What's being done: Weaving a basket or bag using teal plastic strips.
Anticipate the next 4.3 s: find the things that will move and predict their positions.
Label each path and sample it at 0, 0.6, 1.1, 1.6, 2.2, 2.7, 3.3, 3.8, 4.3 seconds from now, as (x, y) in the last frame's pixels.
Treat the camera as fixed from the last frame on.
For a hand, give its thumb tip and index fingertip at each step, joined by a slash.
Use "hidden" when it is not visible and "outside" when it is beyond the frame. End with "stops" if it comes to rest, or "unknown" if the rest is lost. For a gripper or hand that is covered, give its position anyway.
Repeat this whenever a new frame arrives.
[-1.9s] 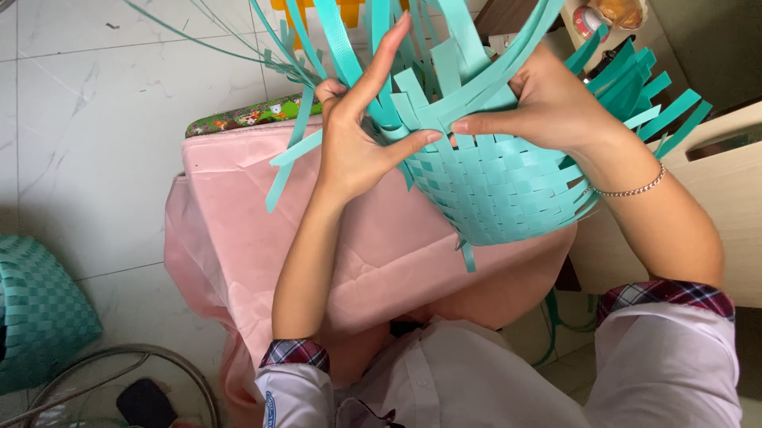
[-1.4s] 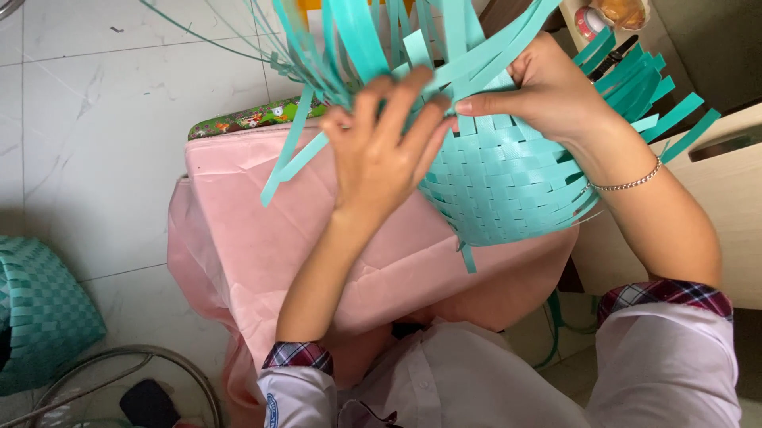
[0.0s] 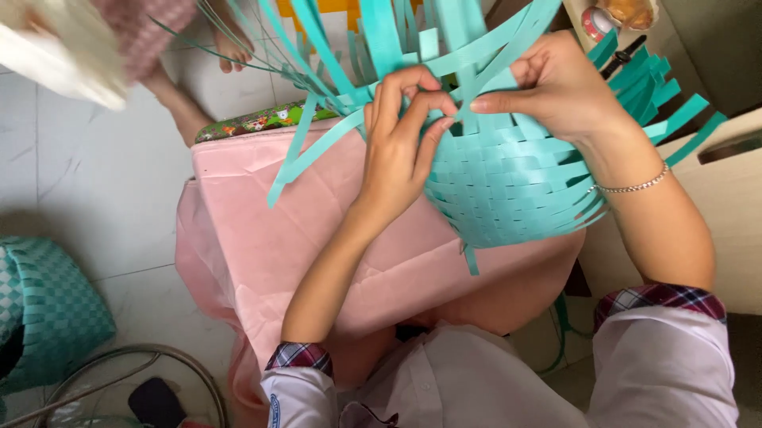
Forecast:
partly woven teal plastic basket: (506, 160) (498, 163) (506, 167) (509, 169) (512, 168) (509, 171) (511, 175) (537, 167) (533, 172)
left hand: (445, 113)/(452, 113) (460, 120)/(453, 119) (471, 123)/(460, 101) (431, 119)/(446, 108) (470, 128)/(467, 96) (466, 121)/(470, 102) (475, 125)/(479, 117) (490, 130)/(498, 125) (471, 190)/(465, 181)
right hand: (472, 108)/(553, 83) (473, 109)/(499, 109) (485, 112)/(495, 112) (508, 123)/(505, 123) (502, 106)/(504, 101) (468, 145)/(464, 83) (474, 141)/(479, 96) (487, 138)/(488, 94) (492, 143)/(491, 89)

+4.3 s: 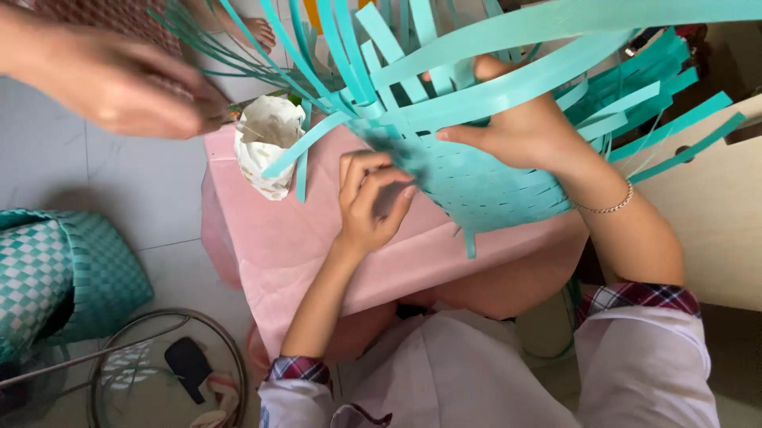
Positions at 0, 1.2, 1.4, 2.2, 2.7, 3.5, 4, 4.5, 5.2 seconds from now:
partly woven teal plastic basket: (482, 164) (485, 165) (471, 159) (481, 148) (496, 153) (481, 156) (478, 150) (475, 154) (479, 136)
left hand: (410, 184)/(408, 175) (449, 106)/(440, 78) (437, 95)/(431, 83) (435, 87)/(434, 79) (441, 69)/(426, 96) (434, 80)/(430, 88) (441, 89)/(440, 75) (428, 97)/(448, 70) (417, 73)/(424, 43)
right hand: (440, 134)/(438, 79) (467, 115)/(488, 104) (460, 113)/(477, 108) (460, 75)/(509, 94) (467, 85)/(497, 92) (463, 92)/(470, 57) (477, 69)/(483, 67) (476, 84)/(479, 65) (524, 50)/(513, 39)

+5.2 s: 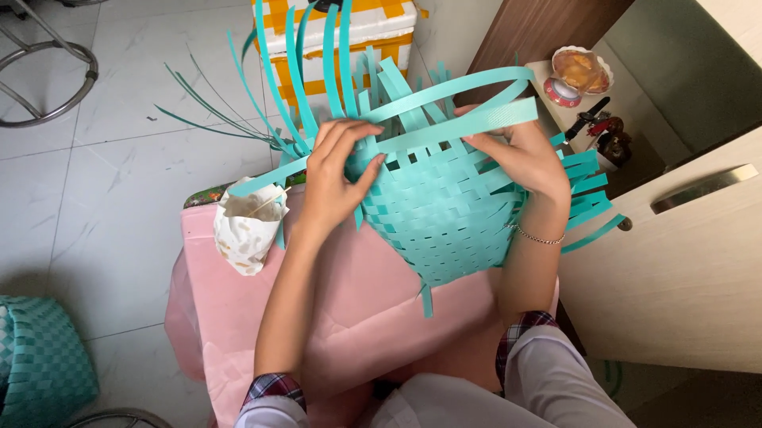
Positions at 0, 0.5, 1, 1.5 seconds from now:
partly woven teal plastic basket: (438, 204) (443, 204) (442, 204) (456, 206)
left hand: (380, 153)/(384, 130) (381, 153)/(386, 139) (389, 157)/(388, 145) (399, 159)/(401, 143)
right hand: (467, 136)/(458, 129) (481, 128)/(474, 125) (606, 427)/(561, 381) outside/(576, 400)

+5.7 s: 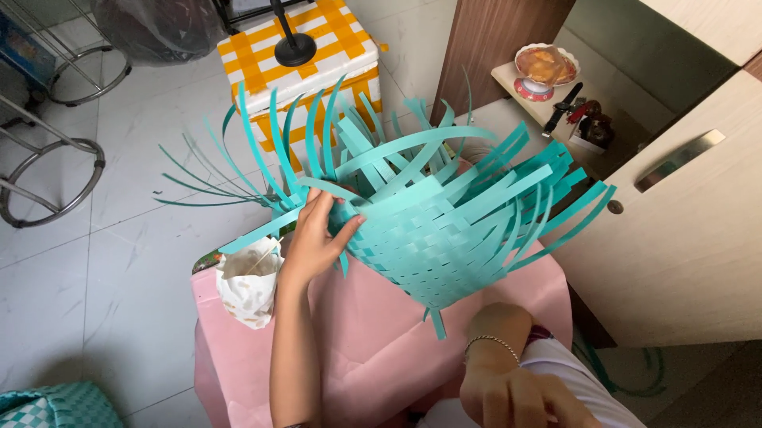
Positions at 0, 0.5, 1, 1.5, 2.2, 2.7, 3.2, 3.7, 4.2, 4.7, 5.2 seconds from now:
partly woven teal plastic basket: (426, 232) (404, 229) (395, 234) (399, 233) (404, 232) (407, 226) (412, 226) (414, 227) stops
left hand: (361, 219)/(344, 215) (345, 221)/(349, 193) (334, 218)/(339, 168) (332, 201)/(333, 165) (346, 194)/(335, 159) (347, 195)/(342, 171) stops

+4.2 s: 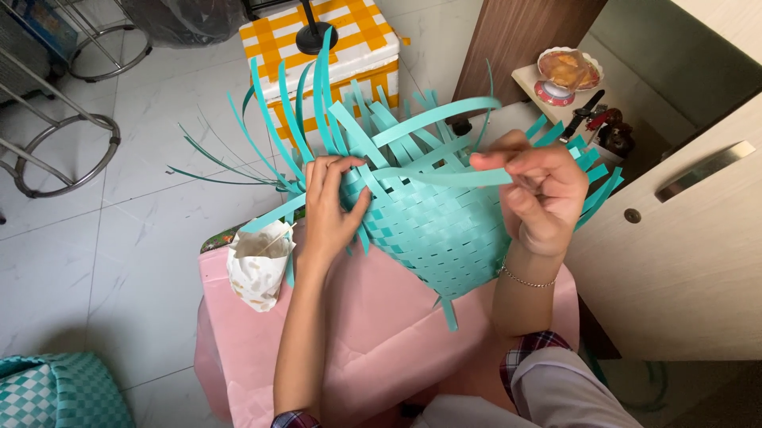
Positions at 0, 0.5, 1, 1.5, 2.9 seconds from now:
right hand: (512, 189)/(512, 171) (503, 180)/(505, 165) (527, 147)/(528, 119) (524, 144)/(535, 116) (376, 197)/(400, 149)

